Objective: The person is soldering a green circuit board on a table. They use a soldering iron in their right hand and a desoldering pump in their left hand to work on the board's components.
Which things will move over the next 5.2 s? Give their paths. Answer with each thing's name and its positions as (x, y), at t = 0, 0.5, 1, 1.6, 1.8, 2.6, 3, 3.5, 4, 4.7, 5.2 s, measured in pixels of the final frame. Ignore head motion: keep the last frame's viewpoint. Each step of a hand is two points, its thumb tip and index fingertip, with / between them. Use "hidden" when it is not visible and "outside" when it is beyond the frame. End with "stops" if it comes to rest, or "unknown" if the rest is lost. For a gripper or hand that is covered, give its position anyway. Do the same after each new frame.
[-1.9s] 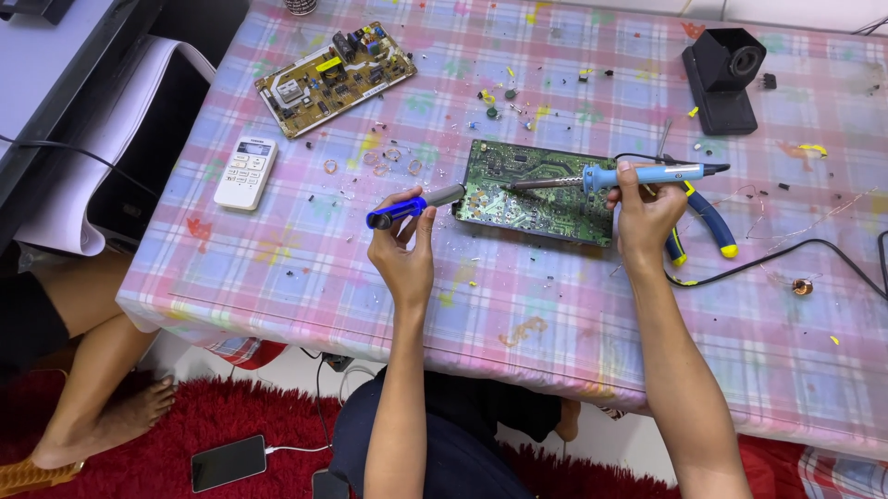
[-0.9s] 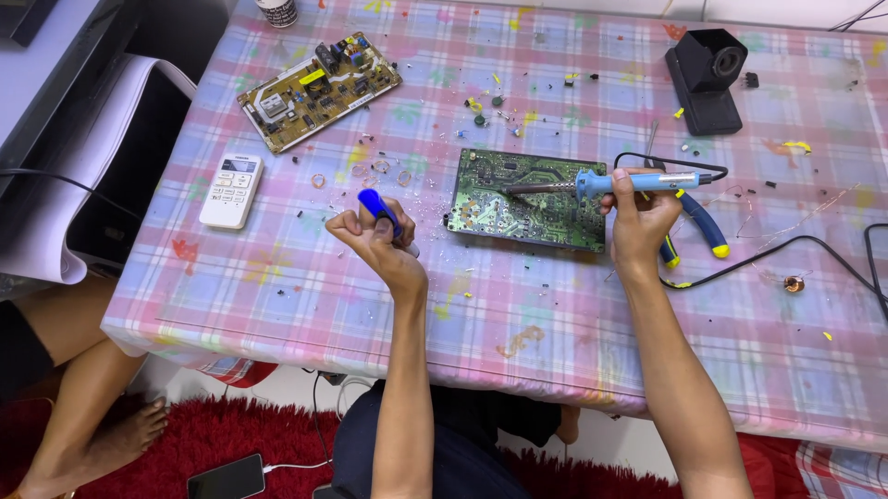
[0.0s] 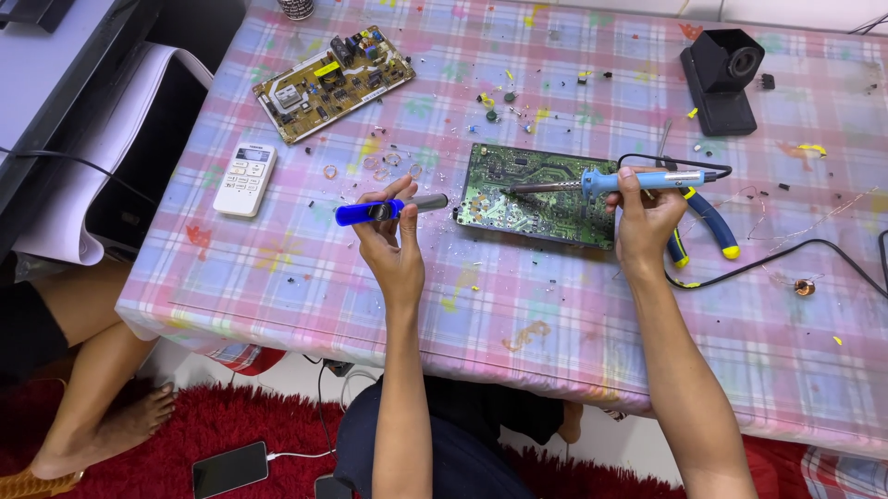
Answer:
light blue soldering iron: (616, 182) (618, 181) (616, 182) (620, 181) (617, 181) (613, 169) (611, 169) (607, 170) (610, 173) (621, 173) (635, 172)
blue and silver desoldering pump: (395, 208) (396, 209) (398, 209) (398, 209) (397, 210) (413, 211) (434, 208) (446, 206) (450, 204) (457, 206) (492, 132)
left hand: (412, 205)/(388, 197) (411, 205)/(386, 197) (413, 203)/(388, 197) (414, 205)/(388, 197) (413, 205)/(388, 197) (427, 206)/(403, 202) (448, 209)/(421, 199) (460, 212)/(440, 202) (461, 210)/(443, 200) (469, 213)/(453, 203) (511, 151)/(498, 134)
right hand: (624, 168)/(622, 173) (625, 166)/(623, 171) (623, 167)/(623, 172) (625, 166)/(624, 171) (625, 167)/(622, 172) (622, 151)/(622, 172) (623, 150)/(621, 180) (624, 148)/(618, 179) (624, 153)/(619, 178) (635, 152)/(627, 181) (645, 151)/(636, 179)

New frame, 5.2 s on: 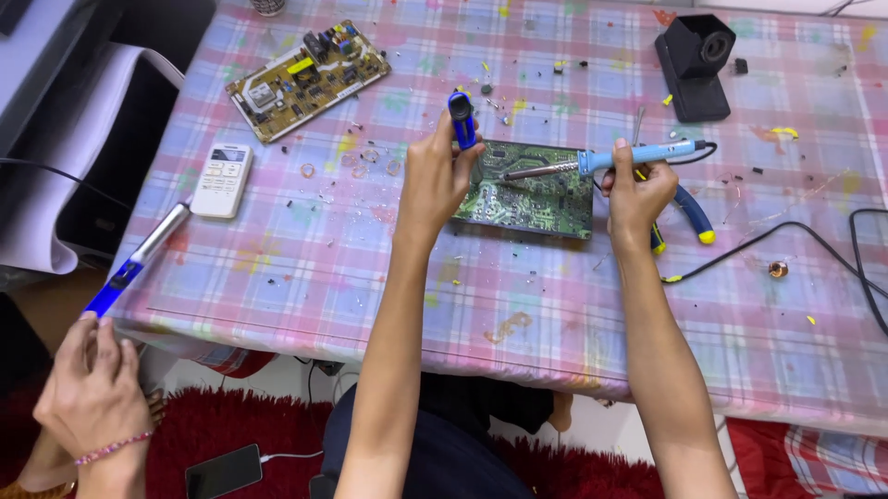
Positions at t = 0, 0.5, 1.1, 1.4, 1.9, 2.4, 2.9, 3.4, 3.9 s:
light blue soldering iron: (608, 159) (606, 161) (606, 154) (609, 155) (644, 147) (800, 112) (784, 87) (747, 101) (747, 101)
blue and silver desoldering pump: (463, 123) (370, 206) (377, 212) (364, 217) (382, 202) (376, 203) (378, 197) (388, 192) (389, 195)
yellow-handled screwdriver: (637, 136) (637, 136) (637, 136) (637, 136) (637, 136) (637, 136) (637, 136) (637, 136) (668, 144)
left hand: (483, 142)/(470, 125) (337, 203)/(342, 195) (350, 201)/(358, 189) (329, 209)/(335, 213) (345, 195)/(349, 184) (353, 198)/(345, 190) (356, 191)/(349, 188) (368, 182)/(359, 176) (382, 185)/(363, 186)
right hand: (619, 138)/(611, 167) (617, 138)/(611, 169) (624, 135)/(619, 157) (626, 137)/(620, 156) (660, 136)/(655, 147) (802, 106)/(806, 107) (795, 86)/(799, 85) (653, 182)/(654, 151) (689, 144)/(708, 125)

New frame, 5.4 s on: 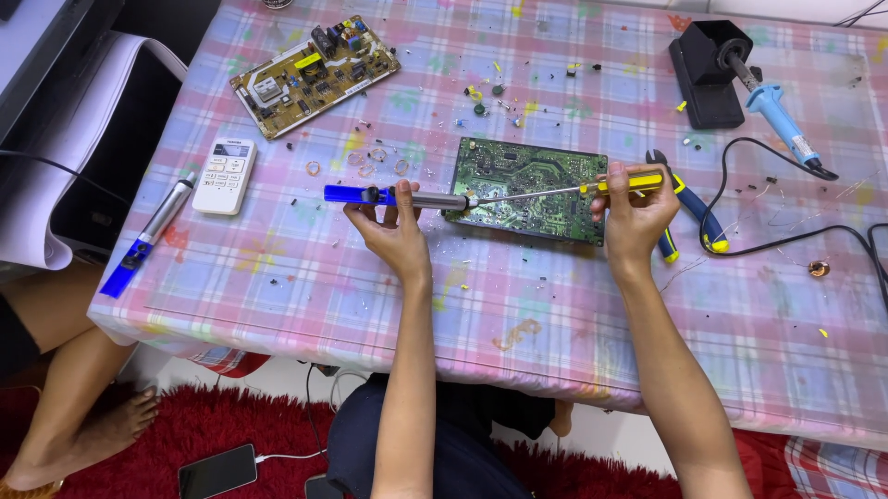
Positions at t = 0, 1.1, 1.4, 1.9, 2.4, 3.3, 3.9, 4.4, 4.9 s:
light blue soldering iron: (773, 111) (773, 111) (773, 111) (773, 111) (773, 111) (773, 111) (773, 111) (771, 105) (684, 138)
blue and silver desoldering pump: (400, 198) (398, 207) (394, 206) (380, 202) (369, 201) (387, 205) (375, 207) (380, 200) (400, 189)
yellow-handled screwdriver: (577, 190) (574, 192) (575, 192) (570, 200) (568, 193) (709, 156) (634, 182) stops
left hand: (402, 183)/(365, 190) (361, 195)/(377, 186) (360, 197)/(371, 186) (350, 199)/(345, 193) (365, 195)/(329, 191) (398, 200)/(351, 193) (385, 198)/(339, 201) (385, 192)/(347, 190) (409, 190)/(375, 178)
right hand: (615, 161)/(617, 173) (618, 162)/(621, 178) (621, 162)/(622, 175) (608, 165)/(609, 182) (613, 168)/(612, 179) (704, 147)/(707, 152) (642, 172)/(652, 166) (775, 102)/(785, 101) (687, 131)/(688, 129)

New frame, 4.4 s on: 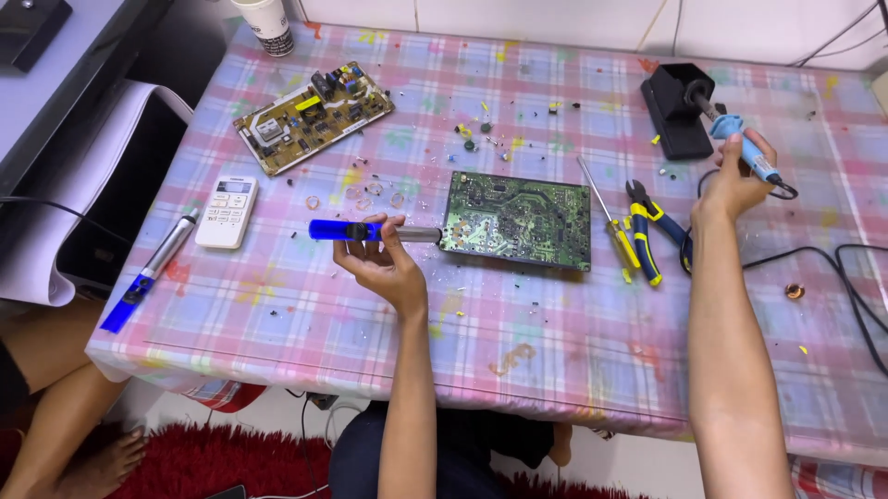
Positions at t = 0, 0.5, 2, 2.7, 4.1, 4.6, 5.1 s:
light blue soldering iron: (735, 139) (656, 171) (596, 217) (512, 181) (492, 151) (510, 163) (590, 206)
blue and silver desoldering pump: (379, 231) (398, 221) (391, 231) (371, 243) stops
left hand: (383, 224)/(348, 222) (406, 221)/(374, 211) (396, 226)/(358, 223) (369, 239)/(337, 241) (365, 241)/(333, 246) stops
right hand: (739, 135)/(748, 134) (659, 163)/(661, 161) (608, 198)/(605, 207) (505, 186)/(511, 175) (479, 158)/(488, 147) (499, 170)/(499, 158) (598, 190)/(598, 196)

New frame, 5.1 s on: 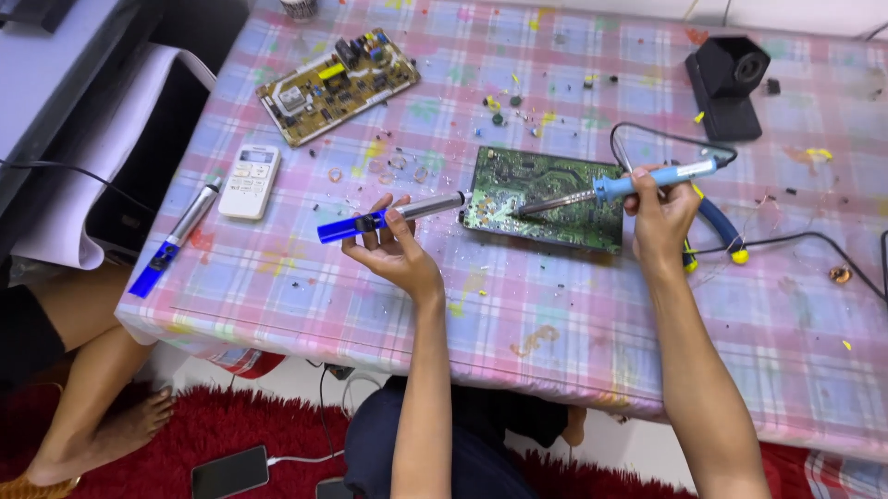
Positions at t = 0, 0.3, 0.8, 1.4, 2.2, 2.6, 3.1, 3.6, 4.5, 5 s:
light blue soldering iron: (627, 184) (614, 162) (565, 158) (535, 133) (531, 127) (531, 123) (541, 128) (625, 177) (572, 139) (587, 132)
left hand: (392, 212)/(354, 219) (392, 213)/(354, 219) (380, 220)/(353, 226) (375, 221)/(349, 230) (370, 221)/(336, 230) (372, 219)/(339, 228) (374, 217)/(348, 225) (380, 214)/(346, 223) (377, 215)/(353, 224) (378, 219)/(346, 229)
right hand: (635, 169)/(634, 174) (604, 157)/(614, 154) (544, 167)/(550, 160) (526, 145)/(523, 131) (519, 142)/(516, 130) (514, 126)/(524, 121) (523, 141)/(532, 131) (630, 156)/(628, 171) (554, 138)/(557, 137) (569, 128)/(580, 125)

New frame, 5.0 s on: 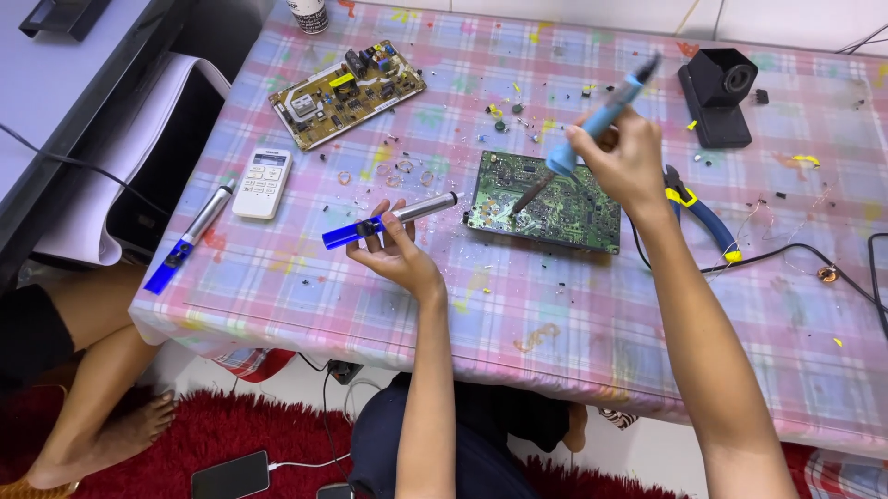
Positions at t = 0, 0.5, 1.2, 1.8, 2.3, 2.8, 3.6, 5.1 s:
light blue soldering iron: (586, 134) (628, 185) (635, 186) (641, 187) (640, 183) (558, 126) (554, 117) (573, 132)
blue and silver desoldering pump: (391, 219) (395, 214) (397, 214) (412, 209) (412, 210) (402, 216) (401, 215) (424, 210)
left hand: (388, 216)/(356, 226) (391, 209)/(358, 220) (393, 211)/(360, 220) (411, 206)/(378, 210) (411, 205)/(377, 210) (395, 211)/(366, 214) (398, 212)/(368, 215) (434, 208)/(406, 200)
right hand: (569, 131)/(579, 129) (637, 166)/(633, 176) (645, 166)/(642, 177) (654, 168)/(650, 177) (649, 163)/(647, 174) (544, 132)/(547, 133) (535, 120)/(558, 124) (552, 131)/(570, 134)

